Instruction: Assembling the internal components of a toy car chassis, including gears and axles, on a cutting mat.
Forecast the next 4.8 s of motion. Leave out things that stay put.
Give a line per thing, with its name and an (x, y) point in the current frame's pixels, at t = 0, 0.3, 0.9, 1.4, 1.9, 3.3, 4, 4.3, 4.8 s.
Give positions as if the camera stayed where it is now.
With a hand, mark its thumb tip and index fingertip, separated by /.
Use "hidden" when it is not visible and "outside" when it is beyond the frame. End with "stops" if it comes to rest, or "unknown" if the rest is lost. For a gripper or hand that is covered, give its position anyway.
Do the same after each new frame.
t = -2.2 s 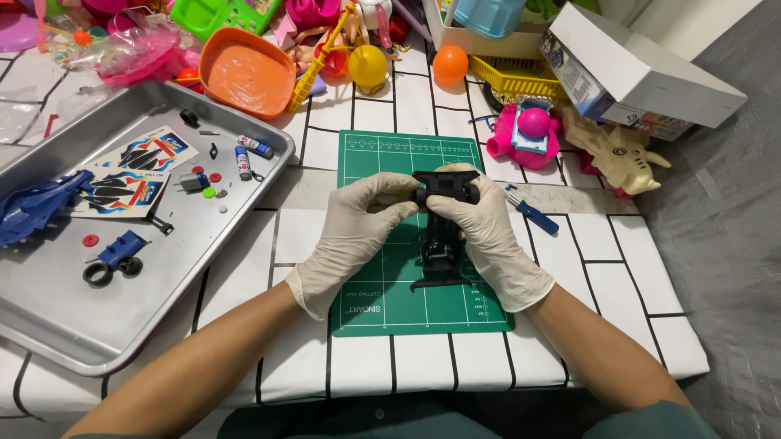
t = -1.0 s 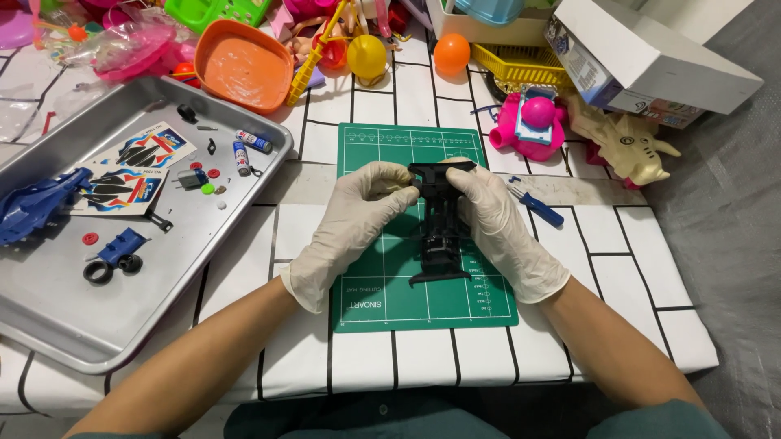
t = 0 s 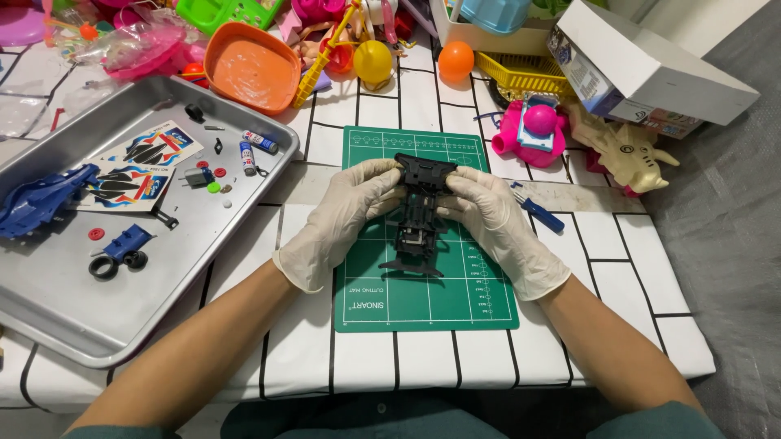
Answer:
right hand: (444, 179)/(443, 175) (441, 183)/(439, 177) (421, 210)/(435, 159) (419, 215)/(433, 162) (435, 194)/(437, 159) (444, 184)/(435, 165) (442, 185)/(431, 164) (441, 188)/(433, 165) (432, 202)/(435, 167)

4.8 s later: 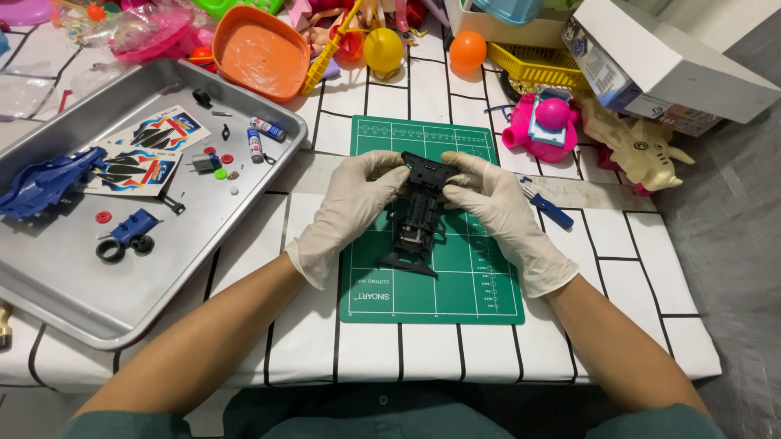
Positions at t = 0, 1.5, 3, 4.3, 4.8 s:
black wheel with metal axle: (143, 244) (143, 244) (102, 239) hidden (436, 168)
small blue plastic spoiler piece: (134, 226) (134, 226) (90, 224) stops
left hand: (414, 167)/(407, 159) (335, 166)/(353, 151) (82, 242)/(88, 211) (458, 174)/(454, 174) (451, 178)/(448, 150)
right hand: (441, 194)/(446, 158) (442, 194)/(441, 173) (448, 195)/(444, 179) (466, 179)/(460, 153) (465, 165)/(463, 163)

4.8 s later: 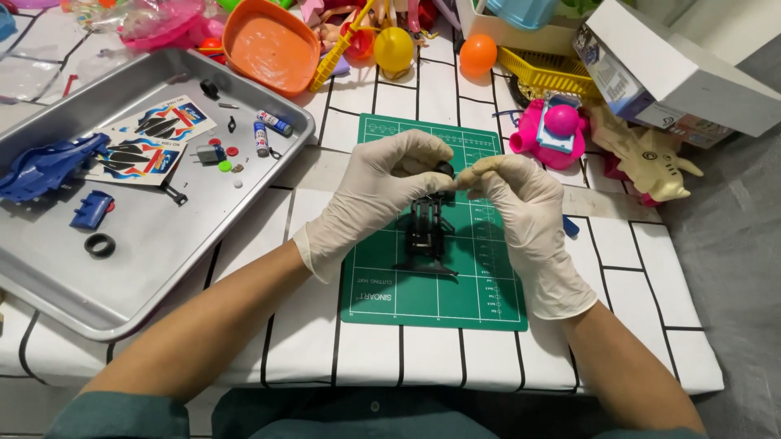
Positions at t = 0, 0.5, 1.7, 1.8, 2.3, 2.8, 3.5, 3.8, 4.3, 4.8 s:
black wheel with metal axle: (444, 171) (446, 169) (448, 177) (448, 177) (449, 185) (448, 188) (447, 191) hidden hidden hidden
left hand: (459, 181)/(458, 153) (450, 174)/(461, 149) (451, 188)/(460, 163) (452, 187)/(458, 159) (454, 192)/(460, 167) (446, 191)/(462, 175) (449, 193)/(459, 180) (452, 195)/(461, 184) (448, 186)/(456, 170) (445, 184)/(454, 172)
right hand: (474, 170)/(471, 167) (469, 175)/(464, 171) (465, 183)/(459, 179) (466, 182)/(460, 179) (465, 188)/(457, 184) (469, 189)/(457, 195) (464, 196)/(455, 192) (462, 193)/(449, 196) (463, 193)/(456, 188) (463, 194)/(451, 200)

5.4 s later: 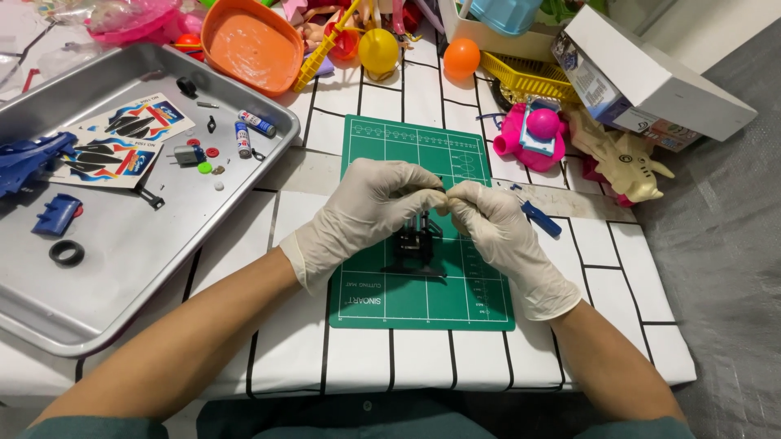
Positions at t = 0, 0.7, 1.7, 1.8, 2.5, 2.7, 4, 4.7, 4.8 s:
black wheel with metal axle: hidden (436, 199) (440, 187) (440, 185) (439, 194) (437, 196) (442, 194) (451, 185) (451, 184)
left hand: (441, 193)/(443, 184) (440, 206)/(451, 188) (442, 192)/(449, 180) (441, 201)/(449, 170) (439, 199)/(451, 185) (437, 201)/(447, 184) (437, 196)/(448, 184) (442, 188)/(450, 180) (427, 180)/(427, 177)
right hand: (450, 199)/(439, 211) (451, 199)/(442, 207) (451, 193)/(443, 197) (452, 191)/(447, 191) (450, 198)/(441, 206) (447, 201)/(438, 202) (448, 197)/(441, 198) stops

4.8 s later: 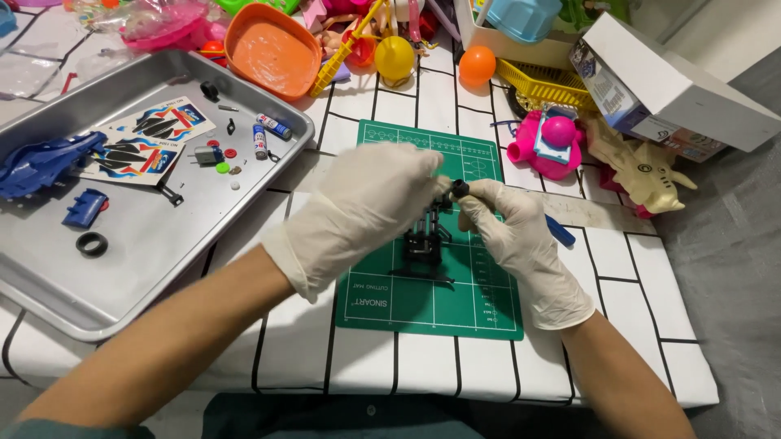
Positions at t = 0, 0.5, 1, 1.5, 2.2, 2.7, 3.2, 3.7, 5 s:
small black wheel: (209, 90) (261, 84) (318, 77) (440, 180) (443, 203) stops
left hand: (433, 185)/(434, 182) (225, 85)/(187, 97) (310, 101)/(318, 99) (442, 198)/(445, 167) (440, 209)/(449, 185) (445, 218)/(449, 190) (447, 219)/(448, 192) (447, 222)/(445, 194) (450, 217)/(457, 186)
right hand: (464, 195)/(450, 198) (458, 204)/(456, 197) (461, 203)/(459, 192) (465, 192)/(463, 190) (453, 208)/(449, 208) stops

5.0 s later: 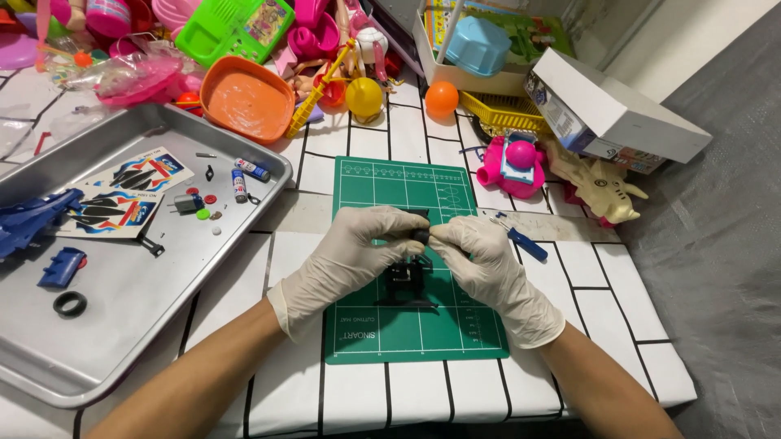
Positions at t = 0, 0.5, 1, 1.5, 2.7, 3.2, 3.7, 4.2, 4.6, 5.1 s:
right hand: (429, 236)/(425, 237) (431, 237)/(422, 213) (425, 247)/(414, 248) (432, 243)/(415, 252) (424, 248)/(412, 256) (430, 238)/(421, 235) (428, 244)/(421, 251) (428, 245)/(417, 250) (427, 243)/(415, 251) (432, 237)/(420, 238)

